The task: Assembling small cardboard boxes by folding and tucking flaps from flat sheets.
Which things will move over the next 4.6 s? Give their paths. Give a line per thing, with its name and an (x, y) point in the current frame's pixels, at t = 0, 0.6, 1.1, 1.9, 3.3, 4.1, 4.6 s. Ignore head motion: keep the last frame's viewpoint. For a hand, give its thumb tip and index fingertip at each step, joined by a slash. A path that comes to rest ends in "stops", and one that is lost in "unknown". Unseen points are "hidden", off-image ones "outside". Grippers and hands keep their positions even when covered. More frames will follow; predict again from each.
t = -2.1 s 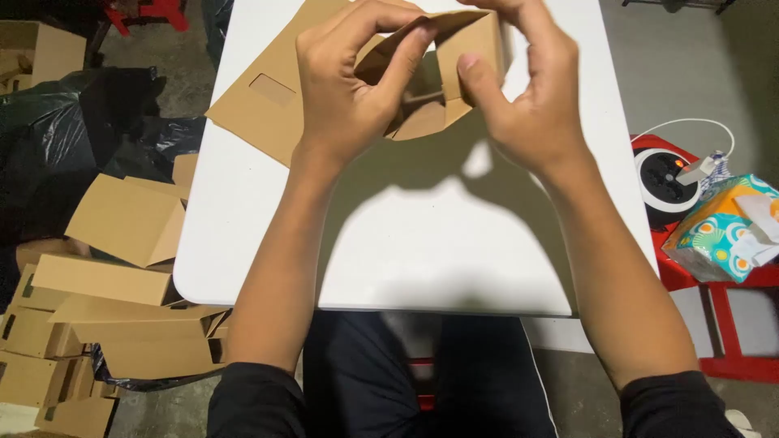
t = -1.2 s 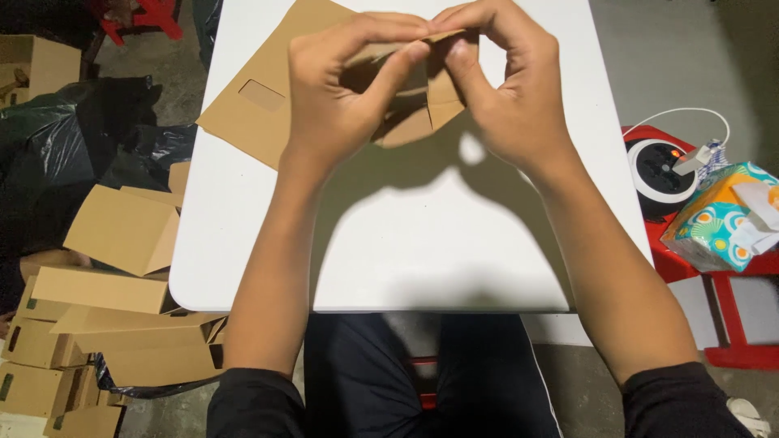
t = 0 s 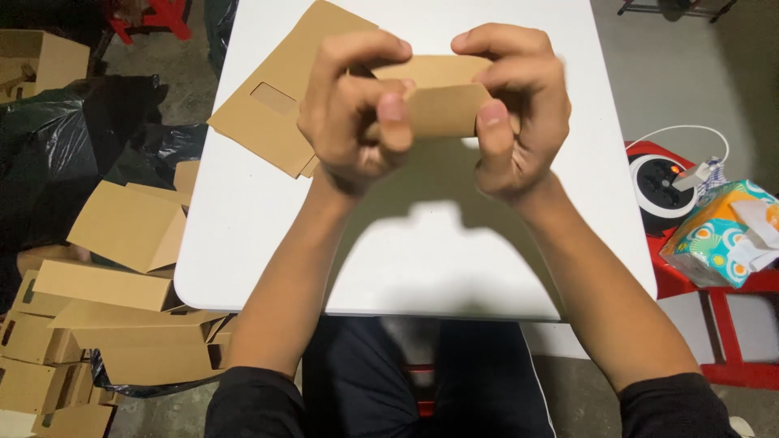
small brown cardboard box with window: (436, 95) (427, 76) (459, 47) (456, 43) (448, 81) (445, 84) (429, 108)
left hand: (384, 95)/(393, 94) (415, 116)/(401, 113) (467, 115)/outside (417, 91)/(370, 2) (437, 108)/(421, 48) (397, 114)/(400, 55) (407, 97)/(390, 99)
right hand: (495, 103)/(487, 82) (465, 43)/(440, 18) (499, 84)/(485, 42) (490, 57)/(483, 22) (480, 75)/(484, 56) (467, 97)/(473, 66) (460, 107)/(479, 99)

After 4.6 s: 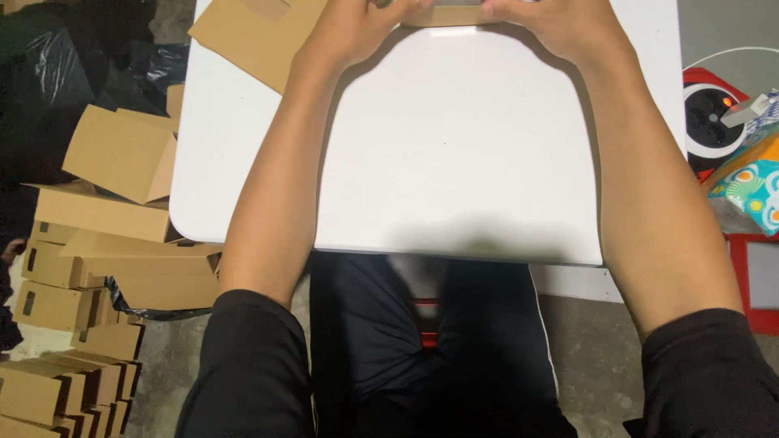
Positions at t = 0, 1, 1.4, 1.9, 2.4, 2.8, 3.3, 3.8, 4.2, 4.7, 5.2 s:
small brown cardboard box with window: (448, 11) outside outside outside outside outside outside outside outside outside outside
left hand: outside (427, 2)/outside (426, 10)/outside outside outside (456, 4)/outside outside outside (461, 2)/(474, 36) (470, 18)/(481, 56) (505, 35)/(425, 64)
right hand: (486, 9)/outside (476, 25)/outside (473, 25)/outside outside outside outside outside outside outside outside outside

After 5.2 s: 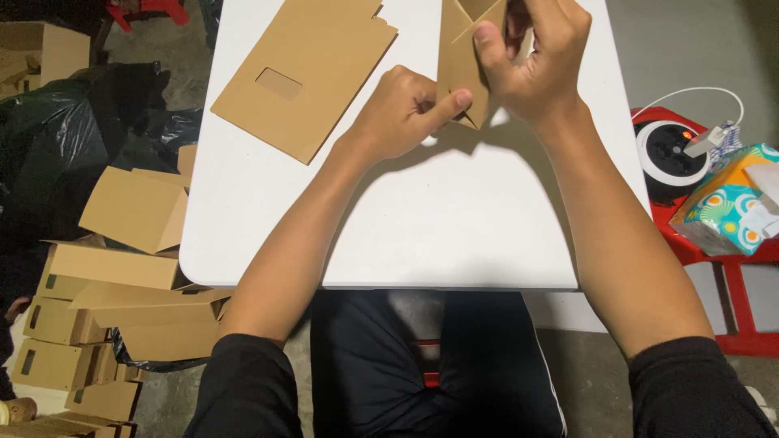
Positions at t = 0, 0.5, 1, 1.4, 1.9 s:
small brown cardboard box with window: (469, 58) (471, 66) (472, 36) (470, 12) (472, 23)
left hand: (471, 96)/(408, 121) (479, 106)/(414, 130) (488, 83)/(444, 50) (464, 55)/outside (467, 68)/(418, 30)
right hand: (482, 20)/(513, 41) (502, 20)/(513, 38) (507, 59)/(517, 18) (478, 40)/outside (494, 88)/outside

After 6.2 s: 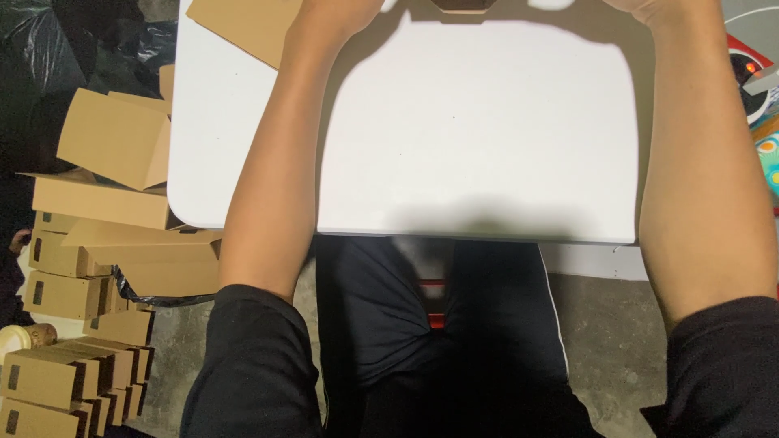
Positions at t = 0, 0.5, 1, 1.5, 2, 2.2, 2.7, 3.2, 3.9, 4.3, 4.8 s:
small brown cardboard box with window: (463, 5) outside outside outside outside outside outside outside outside outside outside

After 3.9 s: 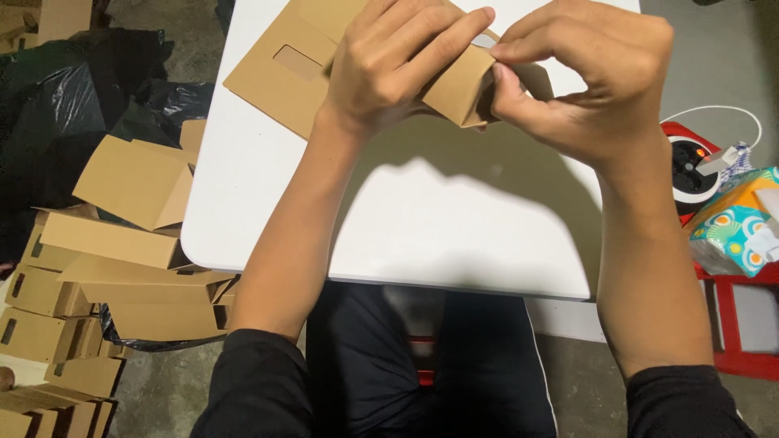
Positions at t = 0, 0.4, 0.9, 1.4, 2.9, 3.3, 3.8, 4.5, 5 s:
small brown cardboard box with window: (453, 73) (459, 74) (465, 61) (469, 58) (500, 69) (491, 63) stops
left hand: (500, 95)/(484, 18) (473, 46)/(490, 19) (438, 35)/(454, 34) (443, 53)/(447, 46) (491, 118)/(502, 57) (467, 123)/(476, 92) (465, 118)/(478, 95) (470, 117)/(475, 104) (470, 114)/(475, 104)
right hand: (505, 53)/(507, 60) (511, 66)/(513, 73) (477, 74)/(501, 88) (474, 123)/(480, 107) (485, 122)/(493, 94) (485, 108)/(489, 105) (481, 115)/(486, 106) (475, 109)/(482, 110) (476, 106)/(481, 107)

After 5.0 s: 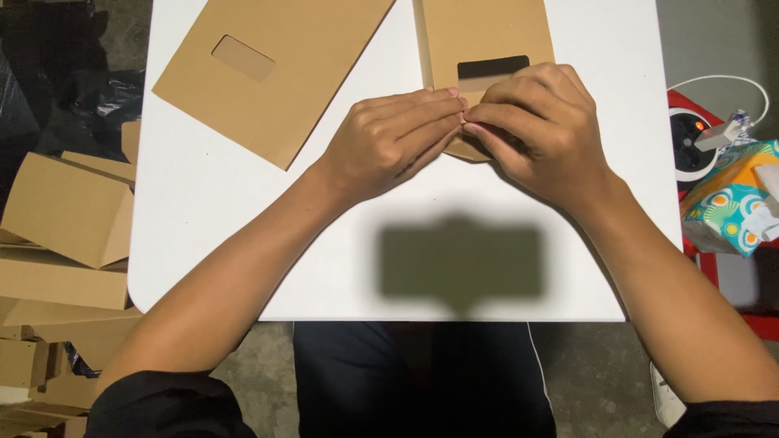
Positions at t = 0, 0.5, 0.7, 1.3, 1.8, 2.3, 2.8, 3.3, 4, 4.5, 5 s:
small brown cardboard box with window: (487, 63) (481, 33) (494, 31) (454, 44) (449, 56) (446, 72) (446, 76) (443, 69) (442, 65) (442, 60) (435, 66)
left hand: (457, 128)/(463, 116) (419, 68)/(428, 57) (440, 90)/(445, 80) (447, 107)/(427, 20) (425, 117)/(448, 60) (434, 115)/(463, 56) (459, 116)/(465, 53) (416, 92)/(464, 55) (432, 75)/(465, 60) (423, 97)/(468, 58) (475, 104)/(474, 71)
right hand: (463, 114)/(470, 117) (495, 128)/outside (459, 121)/(528, 11) (471, 117)/(464, 75) (467, 120)/(480, 72) (482, 94)/(479, 79) (490, 100)/(480, 79) (499, 93)/(492, 59) (494, 91)/(488, 70) (496, 88)/(486, 75) (489, 89)/(475, 73)

